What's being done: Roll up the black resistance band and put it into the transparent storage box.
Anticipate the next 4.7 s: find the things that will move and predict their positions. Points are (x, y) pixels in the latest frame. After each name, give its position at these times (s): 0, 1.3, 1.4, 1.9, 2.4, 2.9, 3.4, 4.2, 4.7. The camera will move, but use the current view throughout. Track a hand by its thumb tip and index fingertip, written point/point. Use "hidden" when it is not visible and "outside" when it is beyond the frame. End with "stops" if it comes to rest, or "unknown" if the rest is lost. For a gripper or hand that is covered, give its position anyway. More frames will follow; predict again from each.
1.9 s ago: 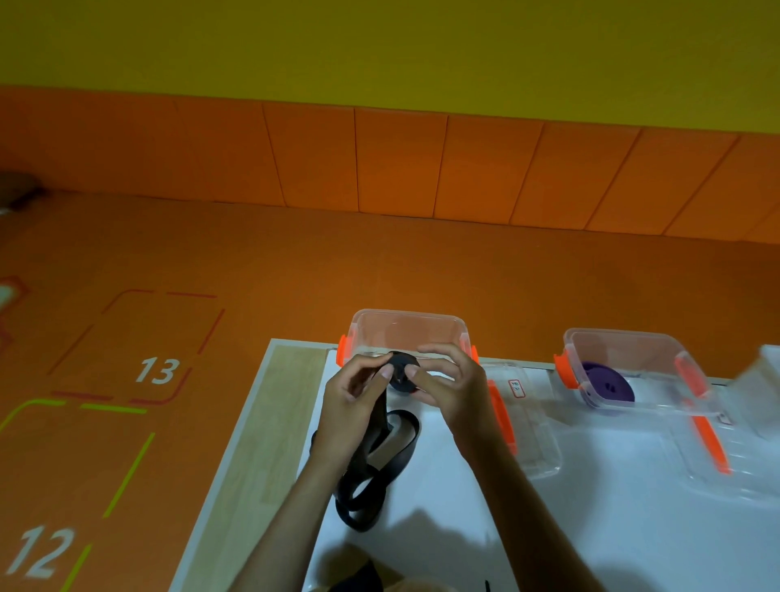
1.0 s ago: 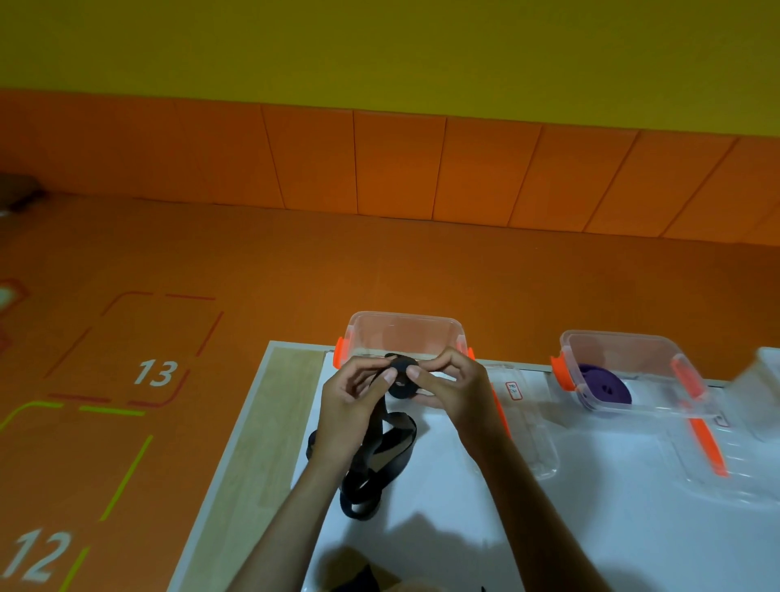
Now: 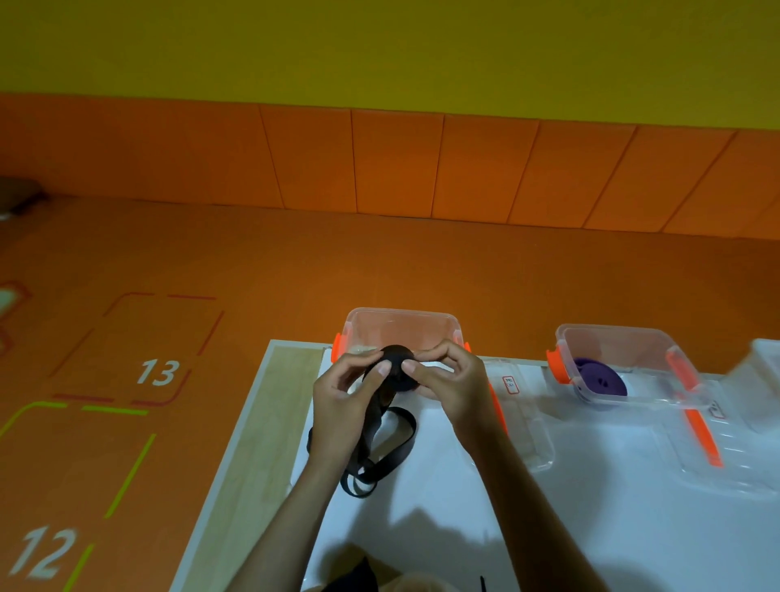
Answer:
black resistance band: (386, 403) (376, 392) (376, 389) (375, 382) (387, 379) (395, 373) (407, 372) (398, 371) (401, 377)
left hand: (384, 366)/(384, 356) (377, 360)/(368, 347) (378, 361)/(365, 354) (367, 359)/(366, 347) (380, 369)/(379, 348) (385, 366)/(386, 339) (400, 366)/(400, 337) (383, 362)/(383, 349) (387, 369)/(386, 350)
right hand: (407, 365)/(416, 363) (395, 363)/(408, 362) (397, 356)/(407, 355) (389, 359)/(404, 358) (398, 359)/(409, 347) (412, 355)/(418, 342) (425, 353)/(427, 340) (412, 355)/(420, 326) (413, 358)/(420, 347)

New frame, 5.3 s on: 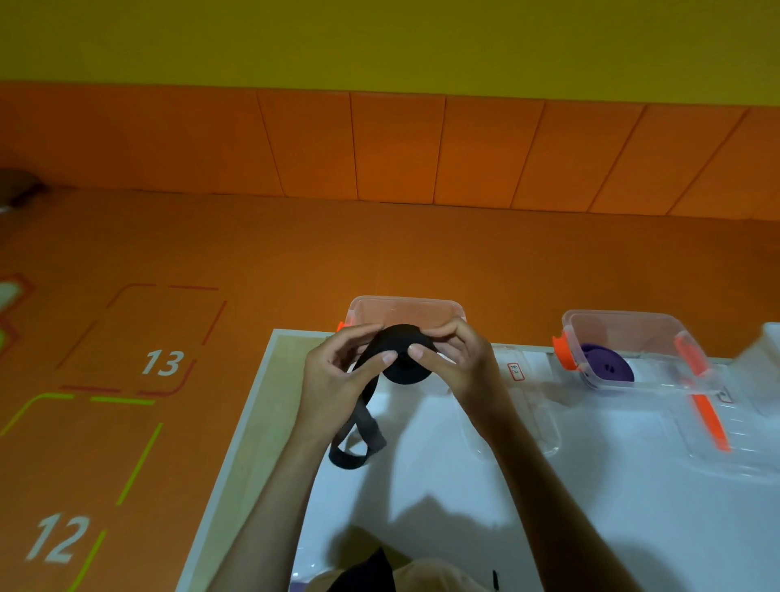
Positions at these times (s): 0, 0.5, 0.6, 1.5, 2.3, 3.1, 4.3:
left hand: (390, 354)/(382, 326) (389, 357)/(379, 332) (391, 355)/(381, 340) (381, 353)/(368, 335) (379, 356)/(377, 329) (377, 360)/(370, 332) (382, 360)/(384, 331)
right hand: (413, 348)/(424, 339) (406, 358)/(417, 348) (403, 360)/(422, 353) (403, 352)/(424, 352) (411, 337)/(413, 323) (398, 352)/(407, 341) (409, 343)/(418, 327)

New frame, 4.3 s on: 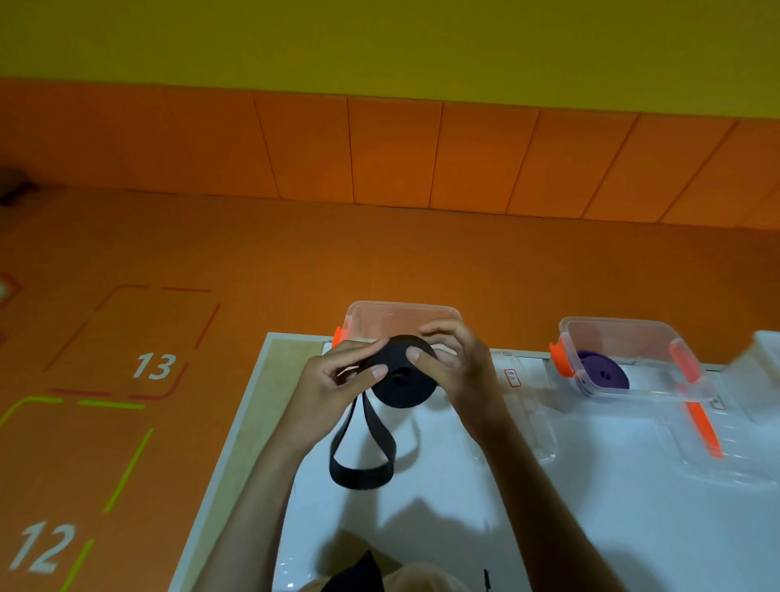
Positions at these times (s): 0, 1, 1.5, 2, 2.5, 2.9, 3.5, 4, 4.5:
black resistance band: (401, 376) (411, 377) (410, 384) (413, 414) (418, 408) (413, 408) (409, 400) (402, 405) (412, 391)
left hand: (383, 369)/(385, 339) (385, 371)/(384, 347) (390, 379)/(389, 351) (400, 382)/(399, 367) (401, 393)/(394, 373) (393, 390)/(384, 366) (381, 380)/(378, 366) (385, 377)/(369, 361) (383, 379)/(377, 367)
right hand: (410, 351)/(419, 335) (423, 352)/(423, 341) (422, 367)/(433, 351) (415, 380)/(428, 371) (416, 381)/(421, 367) (416, 373)/(435, 376) (413, 370)/(433, 372) (413, 376)/(432, 379) (427, 371)/(433, 367)

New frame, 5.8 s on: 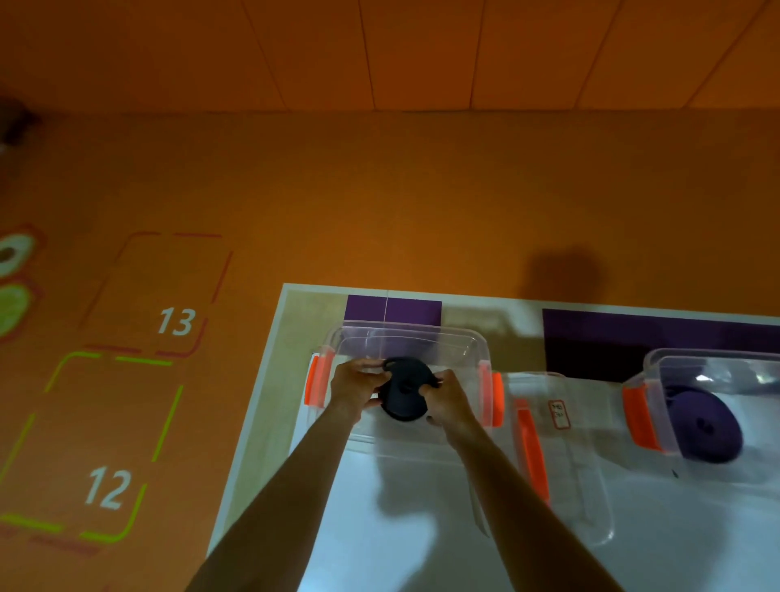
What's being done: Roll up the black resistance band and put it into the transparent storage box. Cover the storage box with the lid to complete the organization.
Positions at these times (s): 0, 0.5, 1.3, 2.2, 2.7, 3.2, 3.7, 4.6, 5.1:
clear lid with orange handle: (539, 454) (539, 454) (539, 454) (537, 471) outside (454, 440) (405, 384) stops
left hand: (391, 376)/(386, 366) (387, 368)/(379, 363) (371, 490)/(378, 454) (378, 500)/(383, 443) (363, 509)/(382, 450) (326, 427)/(337, 418) (313, 391)/(319, 375) (324, 382)/(316, 379) (325, 388)/(316, 384)
right hand: (425, 389)/(430, 381) (419, 391)/(423, 391) (524, 501)/(517, 484) (536, 507)/(548, 500) outside (468, 479)/(481, 449) (417, 403)/(411, 373) (484, 399)/(499, 381) (483, 401)/(492, 380)

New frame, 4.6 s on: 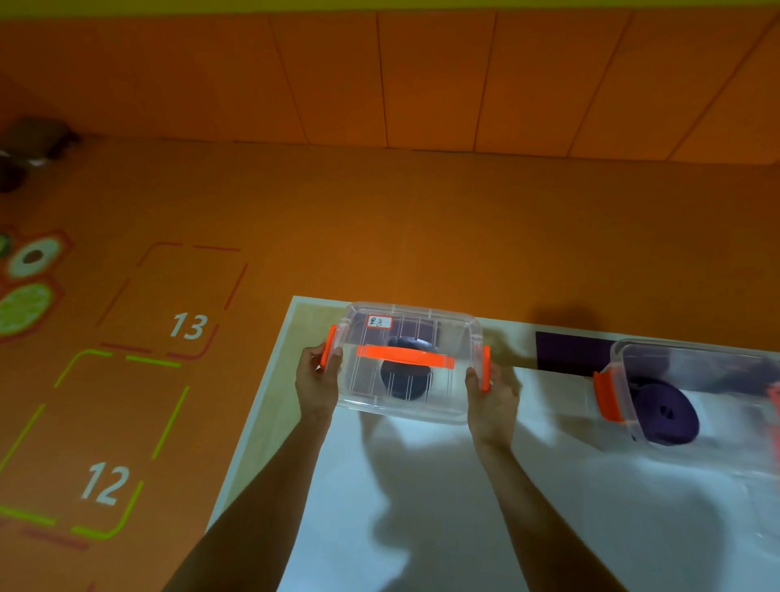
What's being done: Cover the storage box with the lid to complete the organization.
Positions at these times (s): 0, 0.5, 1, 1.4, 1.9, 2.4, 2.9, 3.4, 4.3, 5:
clear lid with orange handle: (764, 494) (764, 494) (764, 494) (764, 494) (764, 494) outside outside outside (698, 402) (718, 402)
left hand: (340, 351)/(333, 351) (341, 356)/(332, 354) (394, 448)/(395, 423) (534, 532)/(539, 503) (669, 512)/(689, 455) (660, 499)/(696, 447) (669, 497)/(676, 439) (672, 444)/(663, 427) (641, 393)/(606, 383) (714, 444)/(712, 408)
right hand: (475, 371)/(488, 358) (474, 371)/(482, 356) (544, 489)/(547, 483) (700, 583)/(699, 583) outside outside outside outside outside outside

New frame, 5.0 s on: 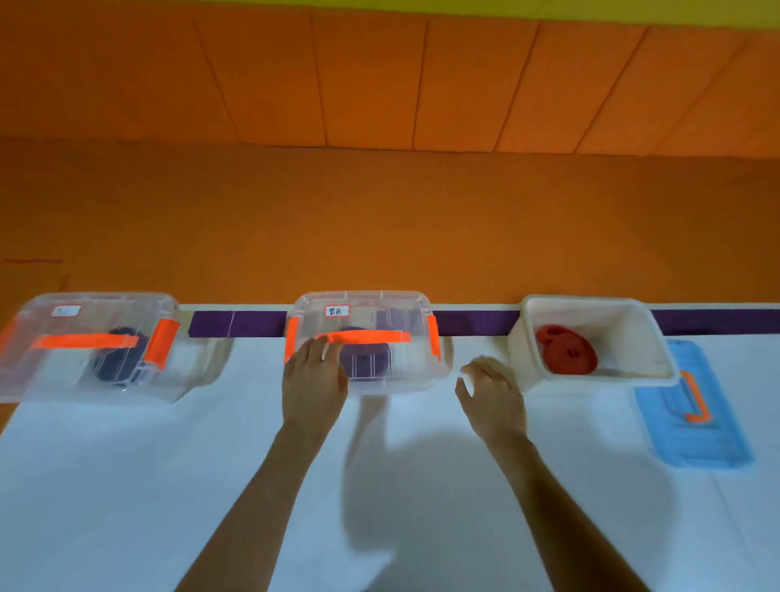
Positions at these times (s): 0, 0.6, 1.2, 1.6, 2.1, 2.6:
blue lid with orange handle: (692, 406) (692, 406) (702, 397) (693, 315) (595, 339) (594, 346)
left hand: (334, 370)/(336, 340) (513, 402)/(515, 377) (549, 398)/(547, 360) (537, 384)/(539, 353) (544, 346)/(527, 333) (540, 349)/(518, 337)
right hand: (461, 376)/(465, 368) (637, 438)/(638, 431) (721, 402)/(712, 413) (735, 323)/(721, 332) (644, 355)/(624, 320) (663, 350)/(663, 328)

